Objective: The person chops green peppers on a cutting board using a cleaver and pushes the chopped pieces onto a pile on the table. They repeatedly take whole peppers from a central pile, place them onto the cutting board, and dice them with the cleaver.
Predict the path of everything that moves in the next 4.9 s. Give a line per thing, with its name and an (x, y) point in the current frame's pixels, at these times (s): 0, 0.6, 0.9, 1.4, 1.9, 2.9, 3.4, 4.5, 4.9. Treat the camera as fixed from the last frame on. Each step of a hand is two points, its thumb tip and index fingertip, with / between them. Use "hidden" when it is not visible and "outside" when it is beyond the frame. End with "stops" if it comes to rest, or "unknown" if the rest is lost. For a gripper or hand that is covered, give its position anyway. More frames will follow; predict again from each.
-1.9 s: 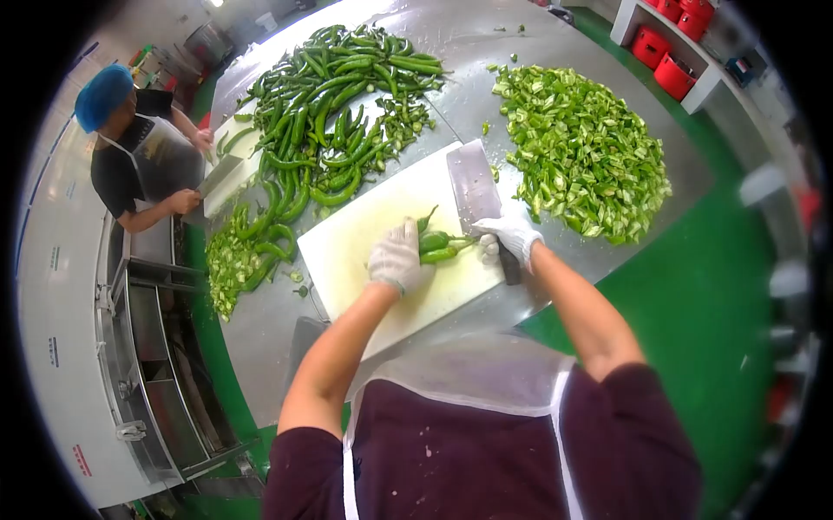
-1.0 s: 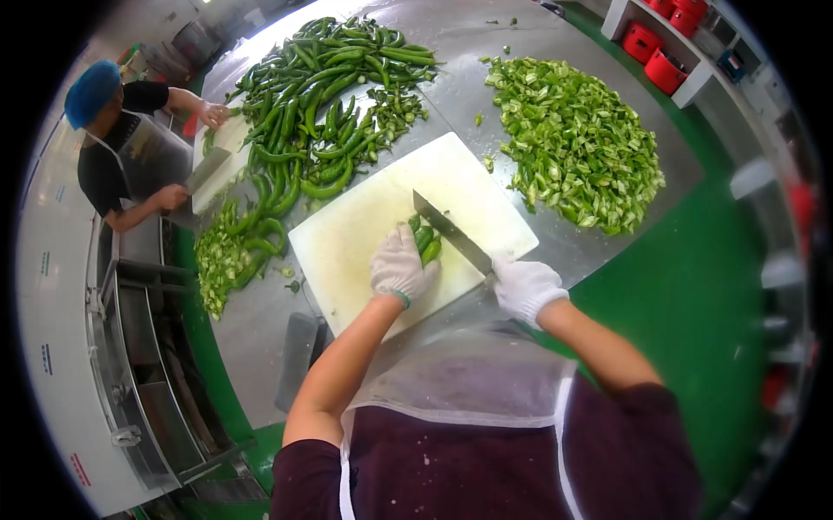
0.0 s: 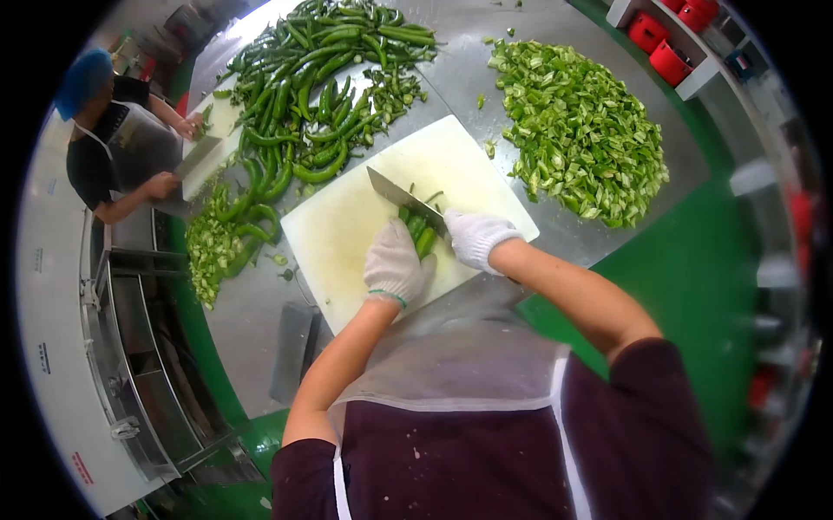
steel cleaver: (407, 201) (417, 208) (381, 210) (512, 211) (499, 210) (486, 205) (482, 203) (465, 180) (466, 200)
bunch of green peppers: (418, 233) (307, 240) (324, 229) (445, 231) (447, 219) (444, 211) (445, 210) (439, 202) (438, 207)
left hand: (425, 256)/(395, 221) (327, 248)/(307, 244) (340, 243)/(316, 225) (443, 259)/(434, 208) (447, 245)/(433, 202) (440, 231)/(430, 194) (440, 236)/(432, 196) (436, 228)/(425, 189) (431, 225)/(416, 189)
right hand: (457, 238)/(458, 230) (447, 277)/(451, 245) (406, 263)/(411, 244) (513, 261)/(515, 246) (501, 257)/(505, 246) (482, 254)/(486, 245) (478, 252)/(480, 254) (472, 223)/(477, 224) (475, 240)/(478, 243)

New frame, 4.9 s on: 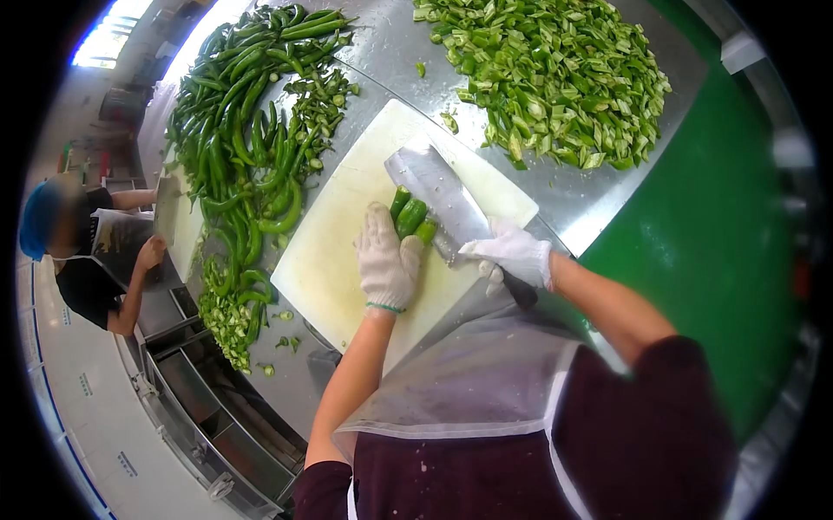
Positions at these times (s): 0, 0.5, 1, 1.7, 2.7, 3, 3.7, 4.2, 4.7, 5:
steel cleaver: (439, 201) (435, 237) (410, 279) (390, 269) (393, 281) (389, 284) (405, 228) (411, 232) (379, 214) (396, 233)
bunch of green peppers: (411, 218) (409, 226) (378, 233) (351, 262) (337, 237) (320, 229) (402, 247) (405, 248) (405, 245) (401, 251)
left hand: (412, 241)/(380, 208) (405, 236)/(370, 208) (398, 246)/(340, 223) (299, 250)/(292, 240) (355, 250)/(338, 237) (330, 244)/(324, 240) (423, 273)/(359, 237) (413, 273)/(372, 246) (409, 268)/(384, 245) (408, 268)/(382, 247)
right hand: (463, 249)/(470, 244) (452, 285)/(461, 276) (427, 312)/(441, 297) (431, 313)/(447, 297) (441, 316)/(445, 295) (446, 323)/(449, 301) (486, 247)/(475, 235) (503, 253)/(496, 239) (452, 221)/(449, 209) (472, 244)/(474, 229)

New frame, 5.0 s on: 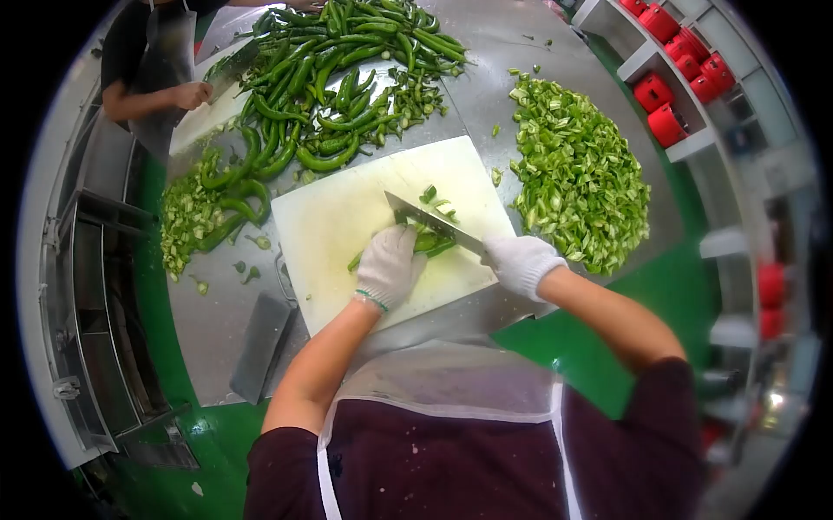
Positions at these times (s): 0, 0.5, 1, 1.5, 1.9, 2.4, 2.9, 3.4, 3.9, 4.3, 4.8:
steel cleaver: (435, 222) (440, 214) (437, 234) (422, 214) (417, 237) (412, 218) (394, 229) (382, 245) (377, 252) (386, 273) (378, 284)
left hand: (420, 257)/(412, 228) (402, 225)/(398, 204) (414, 265)/(397, 231) (411, 257)/(404, 238) (397, 247)/(393, 242) (391, 249)/(383, 244) (396, 258)/(389, 253) (392, 266)/(390, 258) (387, 271)/(383, 267) (370, 277)/(364, 276) (370, 289)/(366, 287)
right hand: (491, 259)/(493, 251) (485, 255)/(488, 244) (495, 275)/(494, 267) (474, 250)/(473, 243) (476, 267)/(478, 267) (470, 261)/(466, 253) (451, 260)/(452, 254) (445, 269)/(449, 265) (440, 277)/(440, 271) (449, 293)/(447, 286) (441, 302)/(440, 295)

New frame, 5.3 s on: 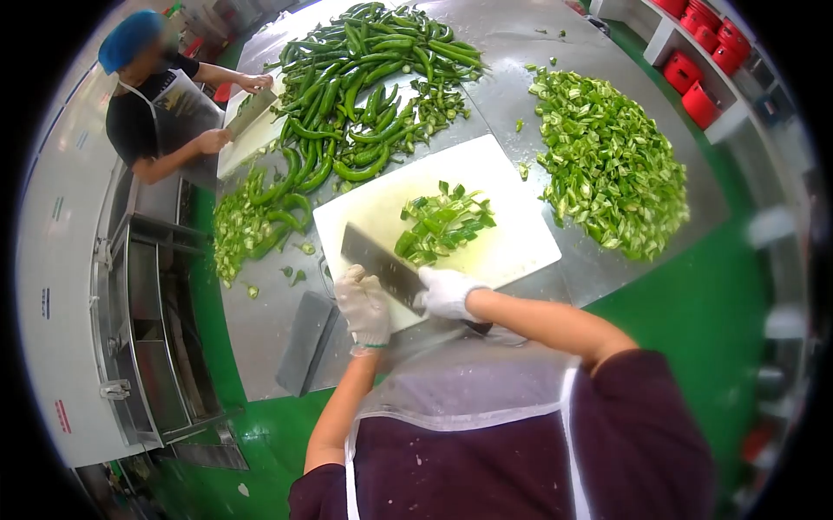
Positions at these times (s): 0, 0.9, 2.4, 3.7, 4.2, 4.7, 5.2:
steel cleaver: (383, 266) (560, 197) (516, 163) (500, 184) stops
thick curved green pepper: hidden hidden (289, 165) (289, 165) (289, 165) (289, 165) (272, 141)
long green pepper: hidden hidden hidden (337, 126) (291, 172) (266, 157) (301, 157)
left hand: (373, 279)/(360, 270) (387, 278)/(376, 266) (365, 251)/(359, 240) (332, 132)/(336, 127) (283, 181)/(281, 175) (273, 161)/(266, 167) (281, 155)/(275, 156)
right hand: (421, 300)/(426, 287) (578, 234)/(578, 234) (526, 195)/(532, 191) (500, 220)/(507, 213) stops

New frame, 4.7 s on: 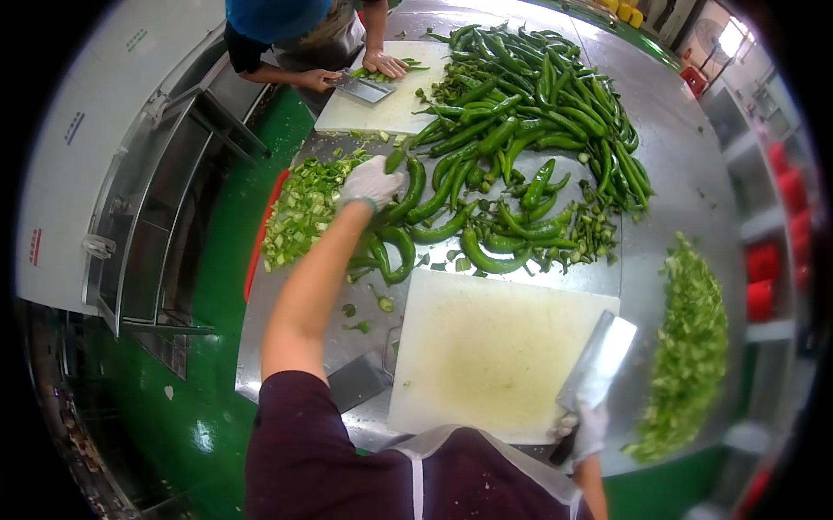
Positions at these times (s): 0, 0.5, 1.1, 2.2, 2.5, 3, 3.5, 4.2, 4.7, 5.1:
steel cleaver: (597, 361) (598, 362) (599, 362) (602, 369) (603, 374) (603, 378) (554, 334) (525, 317) (569, 392) (561, 410)
thick curved green pepper: (411, 194) (412, 149) (502, 372) (502, 372) (502, 372) (518, 366) (526, 357) (529, 361) (498, 374) (498, 374)
long green pepper: (393, 162) (439, 204) (507, 271) (511, 322) (510, 308) (514, 347) (502, 353) (499, 356) (481, 365) (481, 365)
left hand: (400, 176)/(385, 172) (413, 177)/(404, 169) (502, 289)/(498, 264) (505, 320)/(537, 302) (512, 318)/(519, 308) (520, 367)/(517, 338) (519, 377)/(522, 350) (517, 377)/(525, 352) (514, 418)/(515, 409) (516, 413)/(511, 407)
right hand: (580, 399)/(590, 388) (581, 398)/(587, 389) (579, 399)/(589, 386) (580, 403)/(581, 400) (583, 401)/(582, 400) (574, 410)/(579, 404) (587, 373)/(589, 365) (580, 333)/(577, 321) (593, 431)/(599, 422) (595, 446)/(595, 440)

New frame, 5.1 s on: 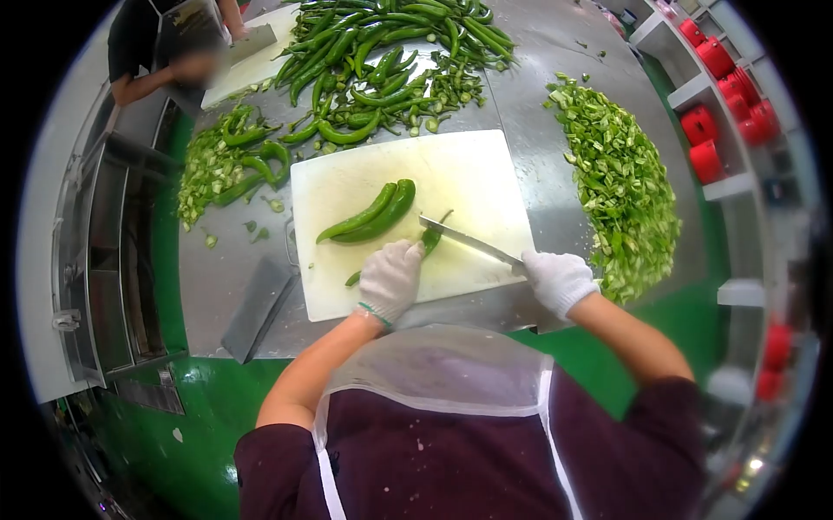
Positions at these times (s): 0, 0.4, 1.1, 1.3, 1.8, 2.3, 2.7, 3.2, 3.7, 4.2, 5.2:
steel cleaver: (471, 242) (451, 229) (499, 190) (510, 215) (516, 234) (529, 255) (525, 253) (525, 245) (518, 238) (501, 240) (470, 233)
slender green pepper: (419, 250) (419, 251) (416, 243) (447, 266) (450, 254) (476, 265) stops
thick curved green pepper: (385, 220) (385, 220) (424, 211) (466, 239) (448, 238) (480, 249) (479, 249) (480, 249) (480, 247) (479, 243) (468, 244)
long green pepper: (364, 216) (364, 216) (397, 214) (442, 229) (436, 225) (467, 235) (466, 237) (469, 237) (469, 235) (468, 232) (458, 233)
left hand: (420, 255)/(415, 254) (415, 265)/(418, 253) (433, 253)/(408, 204) (455, 279)/(455, 223) (448, 265)/(434, 207) (467, 278)/(477, 229) (464, 275)/(477, 231) (464, 276)/(478, 229) (463, 274)/(477, 229) (467, 273)/(478, 226) (449, 270)/(459, 211)
right hand: (531, 271)/(531, 266) (516, 258)/(514, 251) (518, 235)/(519, 234) (538, 264)/(543, 261) (530, 286)/(529, 275) (522, 296)/(519, 296) (512, 295)/(510, 294) (510, 283)/(507, 289) (510, 276)/(507, 281) (497, 287)/(496, 298) (469, 287)/(475, 300)

